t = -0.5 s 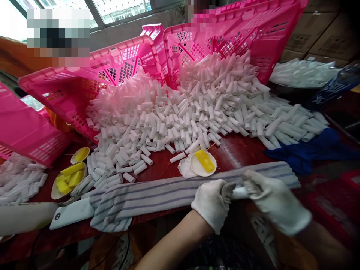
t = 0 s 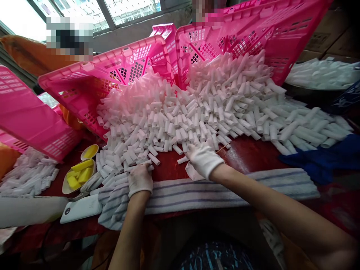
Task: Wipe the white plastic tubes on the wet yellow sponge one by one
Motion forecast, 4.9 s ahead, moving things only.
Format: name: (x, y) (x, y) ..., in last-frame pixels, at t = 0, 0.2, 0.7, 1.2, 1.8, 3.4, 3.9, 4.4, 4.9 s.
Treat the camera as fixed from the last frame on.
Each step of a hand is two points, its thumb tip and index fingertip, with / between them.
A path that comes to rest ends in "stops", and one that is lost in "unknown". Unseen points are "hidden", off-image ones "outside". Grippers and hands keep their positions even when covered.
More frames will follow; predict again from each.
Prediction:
white plastic tube: (183, 160) (178, 161) (214, 158) (218, 163) (219, 168) hidden hidden hidden hidden
short white plastic tube: (149, 168) (163, 165) (191, 162) (192, 165) (193, 166) hidden hidden hidden hidden
white plastic tube: hidden hidden hidden hidden hidden hidden (227, 143) (234, 149) (245, 155)
short white plastic tube: hidden hidden hidden hidden hidden (151, 163) (183, 159) (187, 163) (193, 165)
left hand: (150, 169)/(150, 165) (163, 165)/(163, 162) (192, 164)/(187, 161) (192, 168)/(193, 161) (197, 169)/(195, 162) (148, 164)/(150, 160) (183, 162)/(184, 158) (188, 166)/(188, 159) (192, 169)/(194, 160)
right hand: (193, 156)/(189, 157) (185, 156)/(180, 158) (218, 157)/(218, 156) (224, 162)/(221, 161) (224, 169)/(221, 164) unknown

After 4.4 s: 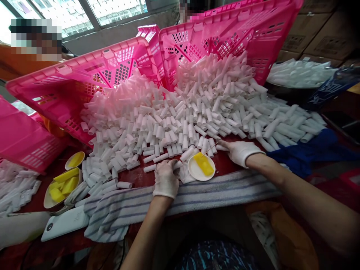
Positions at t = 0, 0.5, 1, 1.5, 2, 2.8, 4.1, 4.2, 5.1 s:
white plastic tube: (223, 148) (234, 153) (207, 159) (209, 163) (208, 168) (211, 176) (289, 238) hidden hidden
short white plastic tube: (177, 165) (183, 167) (182, 168) (182, 168) (182, 167) (196, 181) hidden hidden hidden
left hand: (178, 168)/(178, 162) (182, 171)/(184, 162) (183, 171)/(184, 163) (184, 171)/(184, 163) (183, 171)/(181, 163) (204, 184)/(200, 177) (185, 163)/(184, 158) (177, 160)/(175, 155) (157, 169)/(158, 160)
right hand: (224, 152)/(218, 142) (228, 156)/(229, 150) (208, 155)/(207, 157) (212, 163)/(210, 158) (212, 169)/(209, 167) (217, 170)/(214, 167) unknown

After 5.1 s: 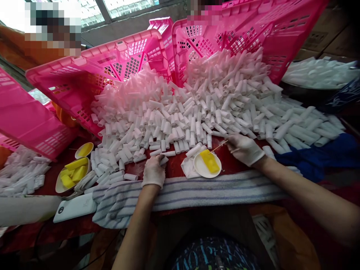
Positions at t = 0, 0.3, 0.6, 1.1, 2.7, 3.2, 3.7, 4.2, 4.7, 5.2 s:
white plastic tube: hidden (250, 142) (212, 156) (213, 161) (224, 156) (227, 165) (250, 168) (230, 203) (312, 259) hidden
short white plastic tube: (164, 160) (165, 159) (187, 163) (188, 166) (199, 177) (211, 183) (210, 183) (222, 206) hidden hidden
white plastic tube: hidden hidden (256, 144) (256, 144) (256, 144) (256, 144) (256, 144) (256, 144) (256, 144) (239, 147)
left hand: (163, 164)/(164, 155) (169, 161)/(166, 153) (189, 165)/(186, 163) (188, 170)/(190, 161) (208, 184)/(202, 159) (223, 188)/(217, 167) (226, 188)/(219, 179) unknown
right hand: (227, 141)/(224, 140) (250, 136)/(247, 130) (219, 154)/(217, 152) (219, 162)/(217, 160) (233, 153)/(230, 150) (238, 159)/(234, 158) (255, 157)/(250, 162) (236, 200)/(240, 209) unknown

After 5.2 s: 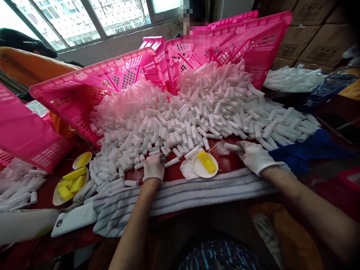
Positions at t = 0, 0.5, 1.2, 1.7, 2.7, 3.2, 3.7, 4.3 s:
thin wooden stick: (214, 147) (214, 147) (214, 147) (214, 147) (214, 147) (212, 151) (218, 153) hidden
white plastic tube: (233, 148) (210, 158) (214, 163) (219, 166) hidden hidden hidden hidden
short white plastic tube: (161, 157) (181, 165) (186, 169) (191, 168) hidden hidden hidden hidden
left hand: (163, 160)/(163, 155) (177, 163)/(173, 164) (188, 172)/(187, 169) (200, 170)/(191, 165) (209, 171)/(203, 166) (211, 179)/(195, 156) (213, 180)/(197, 156) (213, 182)/(196, 157)
right hand: (232, 151)/(232, 149) (215, 162)/(211, 156) (215, 168)/(213, 162) (221, 170)/(222, 166) unknown

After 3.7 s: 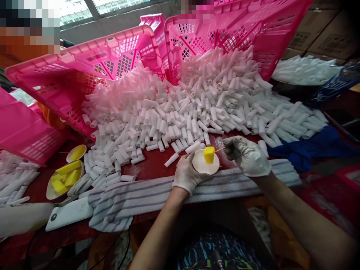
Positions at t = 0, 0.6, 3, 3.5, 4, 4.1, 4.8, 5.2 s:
white plastic tube: hidden hidden hidden hidden (177, 167) (177, 166) (179, 161) (180, 160)
left hand: (212, 176)/(197, 151) (212, 178)/(195, 152) (140, 137)/(134, 131) (163, 141)/(160, 132) (177, 169)/(176, 163) (178, 170)/(177, 162) (179, 161)/(175, 157) (182, 162)/(176, 160)
right hand: (230, 141)/(227, 144) (224, 156)/(220, 160) (180, 144)/(187, 141) unknown

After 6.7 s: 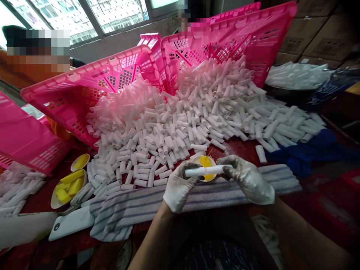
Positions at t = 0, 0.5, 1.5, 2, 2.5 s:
white plastic tube: (217, 170) (227, 174) (261, 210) hidden hidden
left hand: (205, 174)/(198, 166) (211, 179)/(207, 171) (220, 188)/(220, 189) (174, 177)/(172, 171) (164, 170)/(166, 165)
right hand: (220, 164)/(219, 162) (232, 168)/(229, 165) (251, 192)/(253, 201) (203, 148)/(203, 145) unknown

